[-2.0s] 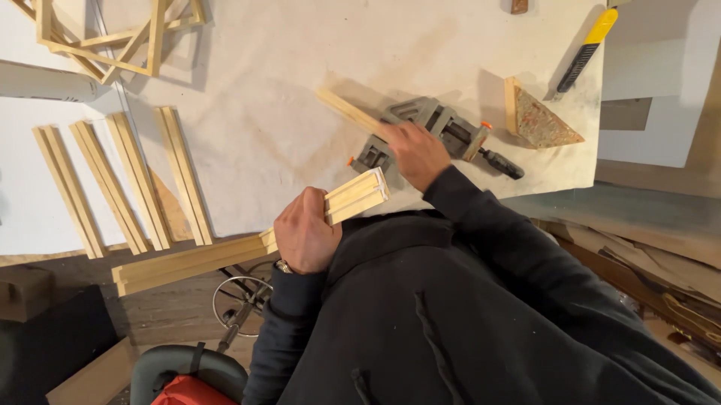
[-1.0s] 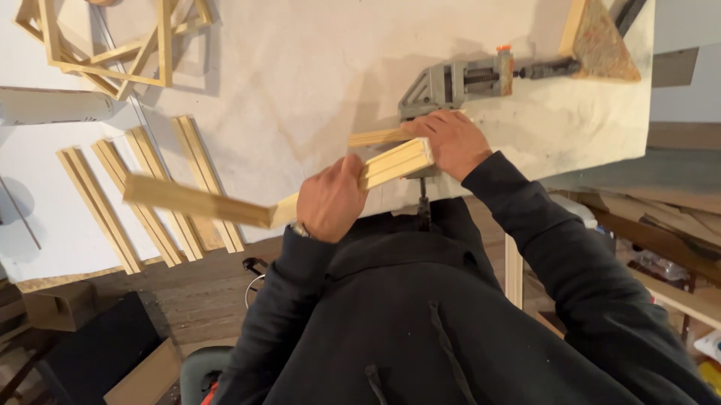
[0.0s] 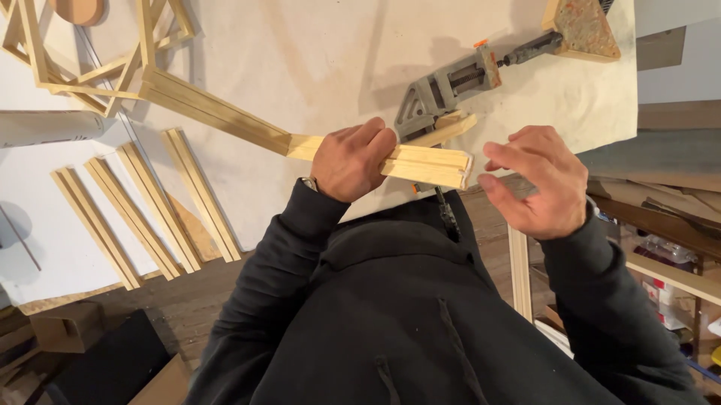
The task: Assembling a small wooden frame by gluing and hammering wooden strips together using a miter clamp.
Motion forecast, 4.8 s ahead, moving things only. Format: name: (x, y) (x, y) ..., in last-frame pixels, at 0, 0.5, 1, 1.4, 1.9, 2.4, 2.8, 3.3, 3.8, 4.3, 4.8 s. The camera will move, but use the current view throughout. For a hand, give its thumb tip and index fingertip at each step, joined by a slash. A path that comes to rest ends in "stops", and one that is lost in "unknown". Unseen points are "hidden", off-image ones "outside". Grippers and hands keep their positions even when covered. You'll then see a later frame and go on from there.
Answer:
L-shaped wooden frame half: (291, 151) (284, 157) (280, 162) (279, 165) (278, 169) (277, 172) (276, 174) (277, 176) (283, 183) (285, 191) (296, 194)
L-shaped wooden frame half: (293, 139) (287, 145) (283, 150) (281, 153) (281, 157) (279, 160) (278, 162) (278, 163) (285, 171) (286, 179) (298, 181)
left hand: (387, 149)/(381, 148) (384, 153)/(378, 149) (376, 157)/(371, 152) (374, 162)/(368, 156) (374, 169)/(367, 160) (367, 163)/(365, 157) (368, 165)/(363, 158) (368, 170)/(364, 162) (370, 163)/(363, 157) (366, 157)/(357, 150) (382, 161)/(369, 155)
right hand: (485, 168)/(493, 141) (463, 226)/(458, 214) (460, 221)/(463, 214) (459, 215)/(457, 205) (467, 179)/(466, 163) (461, 216)/(460, 209) (462, 182)/(458, 147) (466, 177)/(454, 156) (429, 189)/(445, 131) (438, 218)/(439, 175) (420, 182)/(449, 123)

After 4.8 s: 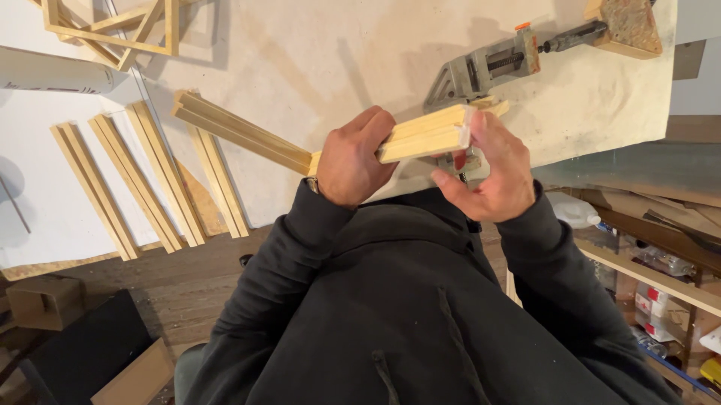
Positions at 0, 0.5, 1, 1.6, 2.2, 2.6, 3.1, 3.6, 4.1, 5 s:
L-shaped wooden frame half: (311, 170) (309, 170) (307, 170) (300, 165) (303, 156) (335, 141) (353, 138) (361, 134) (350, 134) (397, 105)
L-shaped wooden frame half: (314, 158) (312, 160) (312, 161) (305, 159) (299, 156) (322, 147) (336, 147) (341, 145) (320, 149) (312, 143)
short wooden scrap strip: (493, 109) (493, 109) (493, 109) (493, 109) (493, 109) (493, 109) (483, 103) (483, 110) (477, 112) (461, 122)
left hand: (401, 143)/(389, 136) (398, 147)/(386, 139) (399, 147)/(387, 139) (388, 141)/(378, 133) (420, 144)/(398, 118) (444, 148)/(416, 102) (452, 137)/(422, 96) (449, 147)/(432, 101) (420, 138)/(423, 116) (419, 108)/(428, 93)
right hand: (440, 165)/(484, 101) (494, 180)/(497, 91) (501, 189)/(488, 108) (460, 184)/(443, 156) (463, 176)/(468, 196) (507, 149)/(504, 167) (513, 104)/(516, 76) (524, 107)/(517, 92) (522, 111)/(513, 97) (523, 112)/(516, 97)

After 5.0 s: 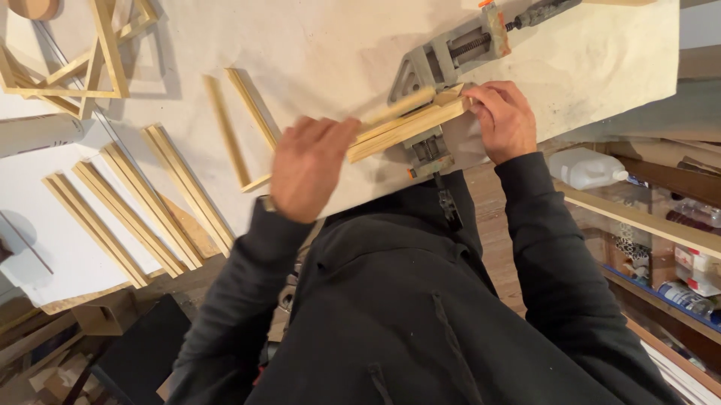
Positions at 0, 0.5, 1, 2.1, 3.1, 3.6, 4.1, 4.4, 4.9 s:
L-shaped wooden frame half: (282, 155) (282, 155) (282, 155) (281, 168) (293, 175) stops
L-shaped wooden frame half: (247, 188) (346, 86) (415, 14) outside outside outside outside stops
short wooden scrap strip: (410, 130) (413, 129) (407, 130) (404, 124) (431, 125) stops
triangular chipboard block: outside outside outside outside outside (482, 71) (405, 68) (424, 61) (428, 57)
right hand: (479, 108)/(467, 94) (476, 119)/(481, 80) (466, 166)/(477, 139) (455, 121)/(457, 82) outside (517, 80)/(487, 21) outside outside outside

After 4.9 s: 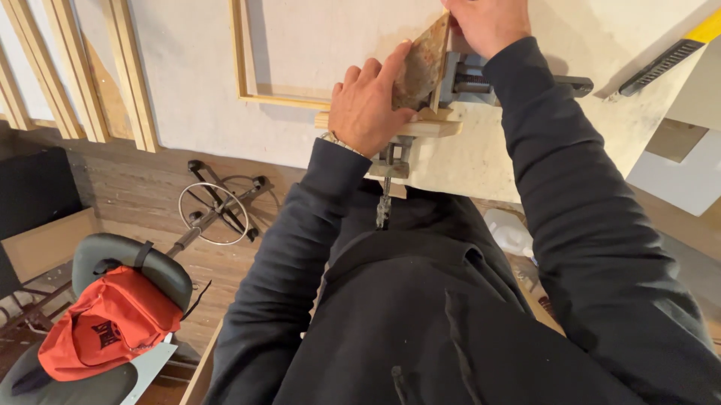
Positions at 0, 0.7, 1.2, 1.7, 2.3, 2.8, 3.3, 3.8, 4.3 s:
L-shaped wooden frame half: (243, 97) (244, 98) (239, 109) (255, 115) stops
L-shaped wooden frame half: (446, 17) outside stops
gray metal miter clamp: (445, 83) (445, 83) (445, 83) (445, 83) (442, 102) (444, 99) (441, 103) (444, 94) (445, 93)
triangular chipboard block: (421, 70) (386, 93) (393, 101) (410, 93) (429, 78) (430, 78) (424, 84) (428, 78) (429, 79)
left hand: (408, 118)/(403, 40) (313, 122)/(331, 104) (312, 120)/(326, 98) (354, 110)/(350, 62) (429, 117)/(420, 47) (428, 118)/(421, 49) (424, 126)/(434, 40) (424, 131)/(438, 100) (416, 143)/(440, 102)
right hand: outside/(457, 0) (386, 121)/(377, 59) (392, 125)/(382, 64) (450, 179)/(463, 172) (387, 208)/(400, 208) (405, 203)/(371, 215) (399, 204)/(372, 212) (399, 202)/(372, 208) (398, 199)/(372, 200)

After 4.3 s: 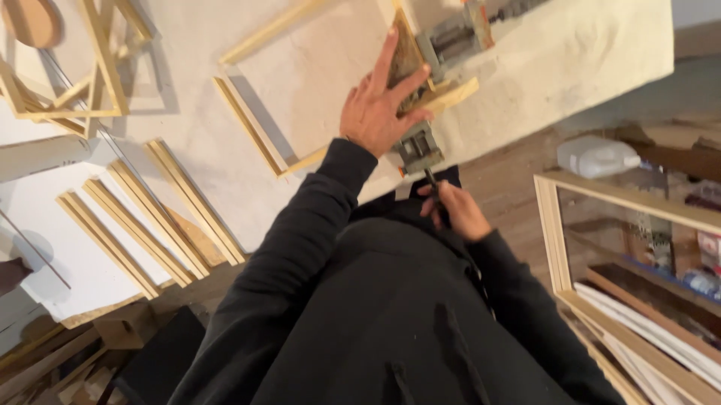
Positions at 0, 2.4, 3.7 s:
L-shaped wooden frame half: (287, 19) (336, 30) (499, 20)
gray metal miter clamp: (430, 62) (446, 69) (550, 35)
triangular chipboard block: (406, 58) (410, 100) (519, 42)
left hand: (428, 119)/(427, 71) (438, 72)/outside (531, 47)/(497, 30)
right hand: (443, 178)/(421, 193) outside outside

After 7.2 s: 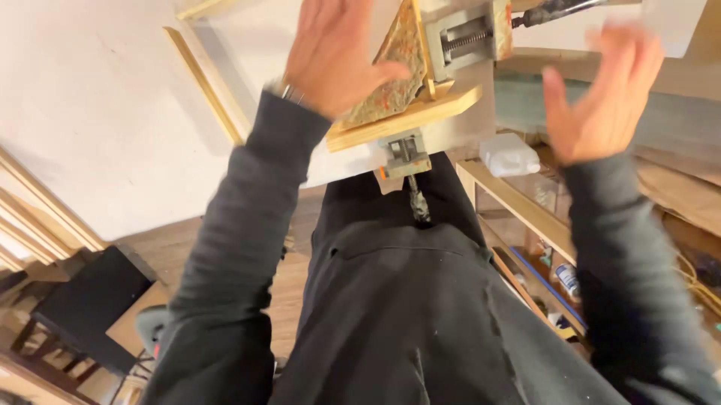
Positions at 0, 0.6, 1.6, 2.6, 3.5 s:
L-shaped wooden frame half: (239, 142) (246, 115) (237, 123) (244, 147) (217, 161)
short wooden scrap strip: (403, 121) (403, 121) (398, 125) (372, 135) (366, 136)
right hand: (546, 92)/(578, 54) (405, 198)/(416, 209) (371, 151)/(443, 108) (390, 154)/(430, 117) (375, 161)/(429, 117)

